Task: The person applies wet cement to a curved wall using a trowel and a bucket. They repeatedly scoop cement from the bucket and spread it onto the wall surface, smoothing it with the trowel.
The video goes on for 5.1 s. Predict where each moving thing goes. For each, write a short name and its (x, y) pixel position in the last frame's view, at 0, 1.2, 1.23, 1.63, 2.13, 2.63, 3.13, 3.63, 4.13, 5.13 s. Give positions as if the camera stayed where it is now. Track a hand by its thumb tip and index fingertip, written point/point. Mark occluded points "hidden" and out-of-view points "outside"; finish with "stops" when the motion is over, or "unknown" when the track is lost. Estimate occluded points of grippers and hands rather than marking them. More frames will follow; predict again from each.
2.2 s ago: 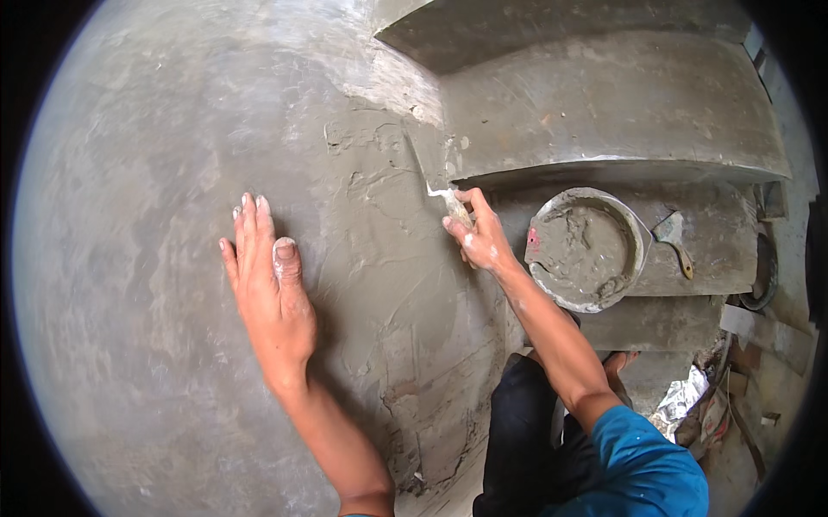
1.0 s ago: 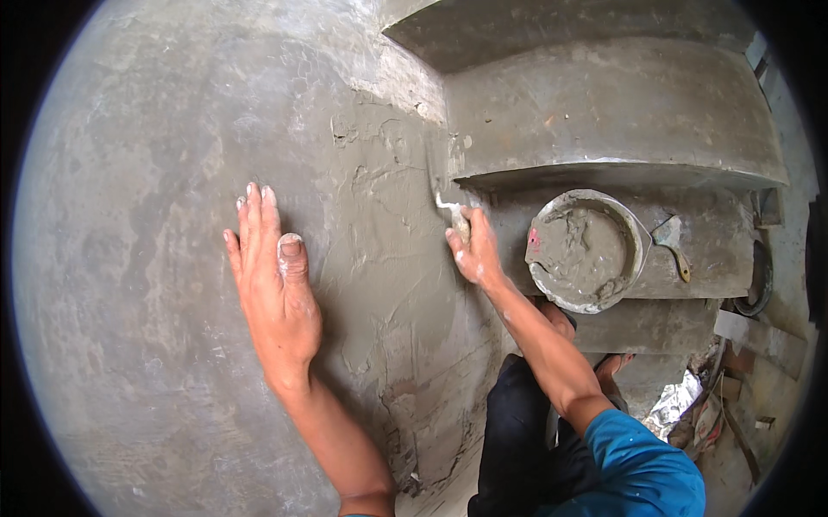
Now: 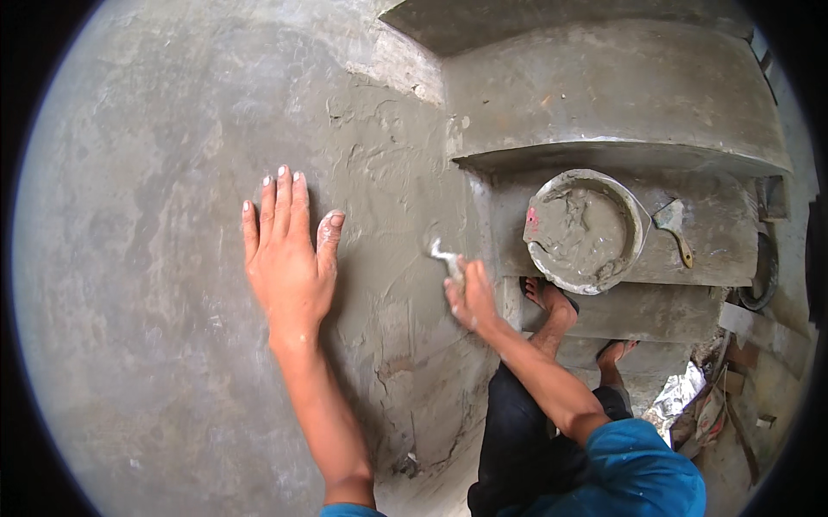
metal trowel: (439, 252) (423, 283) (423, 278) (452, 326) (440, 339) (450, 332) (601, 342) (637, 278) (614, 236) (615, 253)
left hand: (336, 212)/(296, 176) (350, 229)/(314, 182) (352, 230)/(315, 183) (397, 358)/(366, 317) (423, 440)/(401, 411) (432, 400)/(401, 375) (450, 402)/(418, 376) (563, 370)/(547, 351) (538, 230)/(523, 223) (504, 297)/(490, 284)
right hand: (449, 284)/(460, 262) (430, 322)/(442, 295) (429, 322)/(441, 295) (454, 357)/(465, 337) (449, 351)/(457, 345) (462, 346)/(473, 345) (591, 382)/(606, 372) (662, 316)/(672, 298) (633, 240)/(647, 235) (640, 277)/(644, 264)

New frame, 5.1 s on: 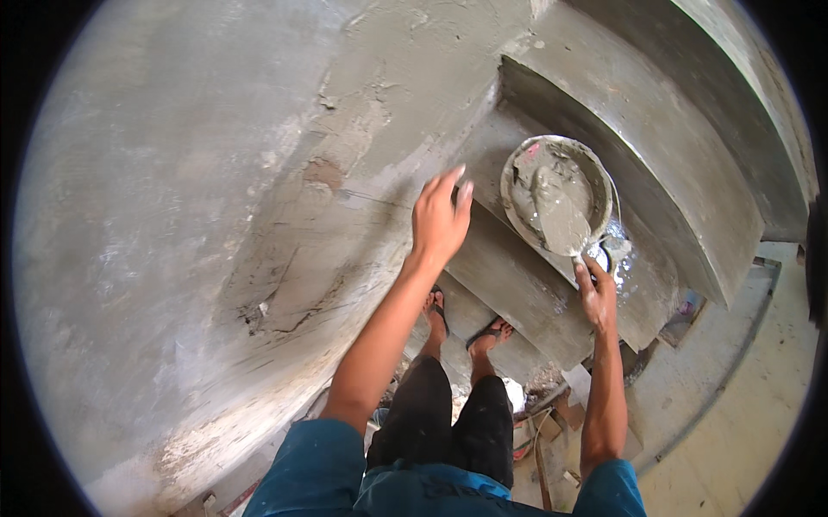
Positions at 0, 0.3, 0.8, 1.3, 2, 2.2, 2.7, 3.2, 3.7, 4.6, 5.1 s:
metal trowel: (567, 233) (563, 242) (536, 260) (492, 255) (439, 236) (418, 221) (360, 222) (389, 185) (412, 184) (372, 184) (412, 200)
left hand: (468, 187)/(459, 167) (383, 264)/(365, 233) (332, 259)/(306, 228) (330, 246)/(302, 220) (343, 247)/(315, 215) (346, 249)/(315, 215) (344, 247)/(312, 213) (343, 247)/(311, 214) (342, 245)/(310, 213) (342, 248)/(309, 215) (334, 279)/(304, 228)
right hand: (578, 265)/(581, 261) (564, 281)/(563, 271) (529, 302)/(529, 289) (486, 291)/(493, 280) (428, 267)/(439, 259) (408, 252)/(424, 247) (360, 262)/(380, 251) (375, 215)/(400, 207) (399, 202)/(418, 199) (363, 217)/(384, 208) (397, 221)/(417, 219)

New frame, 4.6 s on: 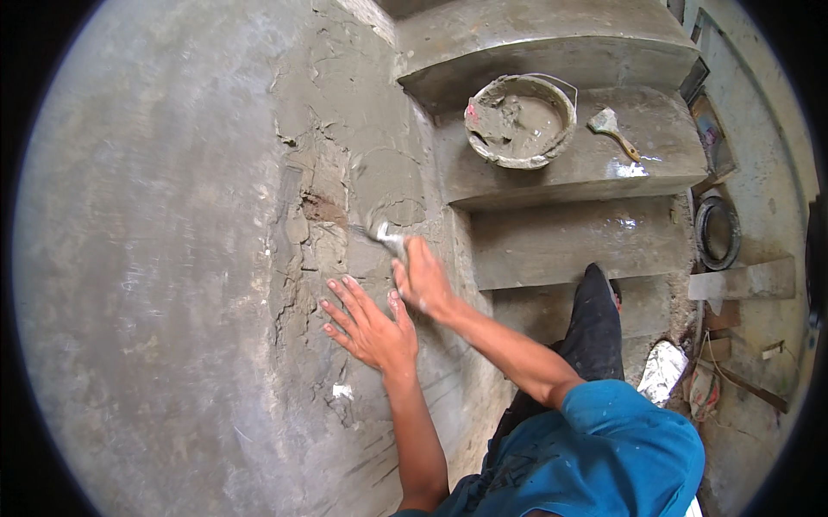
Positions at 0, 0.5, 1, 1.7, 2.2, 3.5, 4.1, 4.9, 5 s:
metal trowel: (383, 231) (432, 234) (398, 261) (417, 334) (448, 272) (553, 115) (540, 98) (531, 106) (525, 114)
left hand: (392, 293)/(342, 280) (395, 311)/(342, 289) (392, 367)/(341, 319) (395, 369)/(354, 326) (422, 390)/(389, 355) (475, 225)/(460, 215) (479, 132)/(470, 131) (491, 134)/(484, 135) (491, 133)/(484, 135)
right hand: (397, 264)/(408, 245) (434, 259)/(450, 247) (415, 304)/(426, 286) (436, 362)/(446, 339) (447, 313)/(463, 293) (589, 122)/(601, 117) (551, 76)/(556, 80) (557, 106)/(562, 108) (558, 111)/(564, 112)

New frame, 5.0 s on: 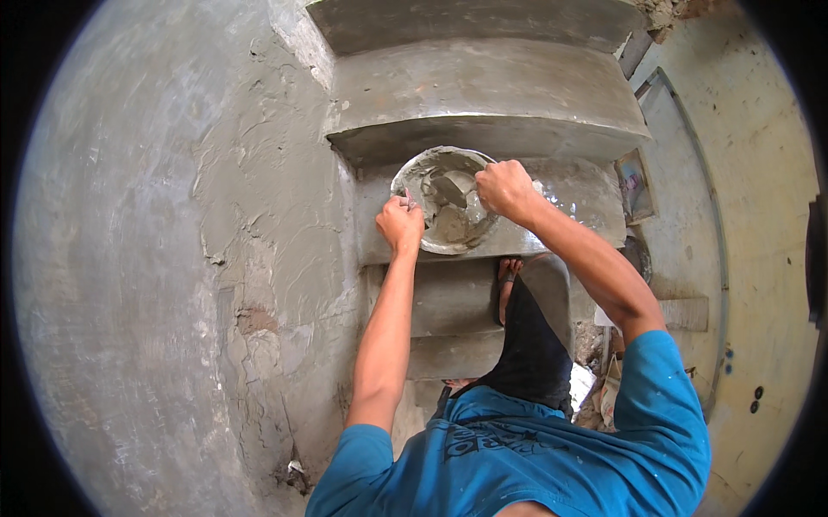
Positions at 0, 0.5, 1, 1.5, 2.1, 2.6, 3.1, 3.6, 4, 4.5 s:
metal trowel: (454, 191) (465, 204) (462, 209) (304, 300) (287, 279) (306, 301) (270, 265) (279, 269) (298, 287) (241, 306)
left hand: (415, 204)/(408, 204) (420, 201)/(414, 200) (360, 308)/(334, 288) (319, 429)/(277, 414) (312, 434)/(275, 411) (314, 432)/(276, 410) (315, 431)/(276, 409) (314, 430)/(275, 410) (300, 400)/(270, 377) (297, 383)/(273, 354)
right hand: (488, 193)/(494, 194) (494, 214)/(502, 209) (493, 250)/(490, 237) (326, 339)/(338, 319) (313, 318)/(325, 301) (309, 334)/(324, 326) (293, 304)/(302, 296) (293, 304)/(308, 292) (299, 320)/(313, 310) (269, 335)/(284, 316)

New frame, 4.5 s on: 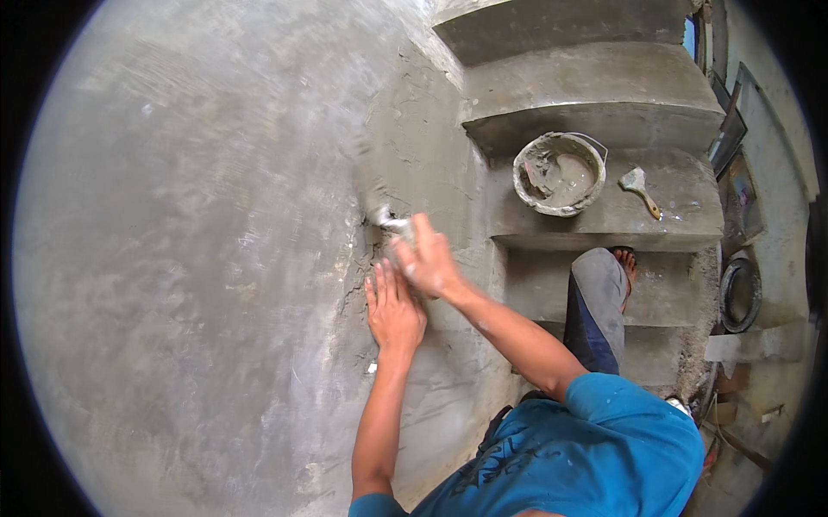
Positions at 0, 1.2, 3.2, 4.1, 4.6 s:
metal trowel: (383, 213) (380, 256) (570, 174) (575, 174) (564, 167)
left hand: (410, 297)/(397, 265) (323, 250)/(320, 214) (537, 186)/(534, 187) (535, 187)/(529, 186) (464, 254)/(455, 240)
right hand: (400, 238)/(415, 231) (392, 284)/(406, 275) (591, 172)/(597, 174) (594, 176)/(606, 176) (593, 198)/(594, 191)

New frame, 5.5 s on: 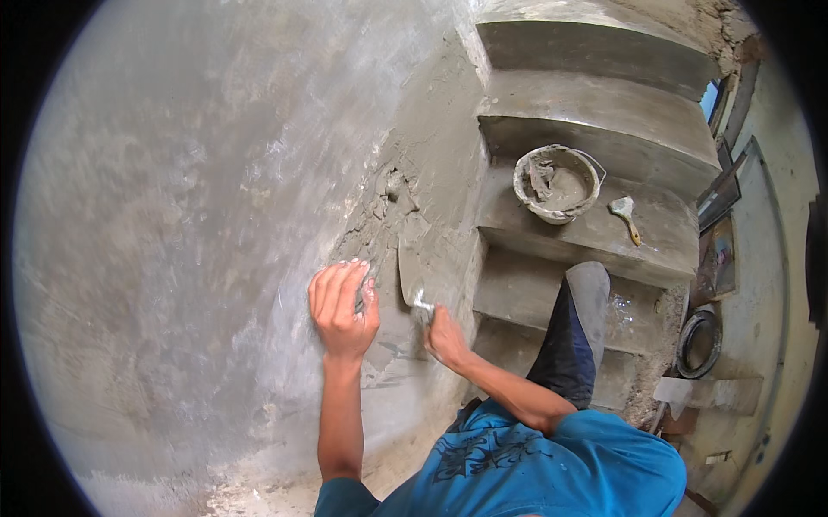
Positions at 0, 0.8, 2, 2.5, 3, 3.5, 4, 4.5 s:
metal trowel: (415, 287) (383, 283) (415, 293) (462, 321) (581, 186) (590, 163) (590, 169) (592, 170)
cement-covered scraper with pink grip: (536, 176) (536, 176) (536, 176) (536, 176) (536, 176) (535, 183) (546, 176) (558, 189)
left hand: (365, 284)/(362, 267) (361, 274)/(360, 256) (364, 267)/(365, 249) (388, 269)/(384, 252) (500, 208)/(492, 200) (536, 188)/(529, 190) (548, 182)/(541, 182) (563, 190)/(555, 195)
right hand: (430, 323)/(438, 300) (400, 313)/(412, 288) (419, 326)/(433, 309) (476, 343)/(486, 328) (610, 198)/(619, 194) (612, 169)/(614, 162) (610, 174)/(614, 167) (611, 181)/(613, 173)

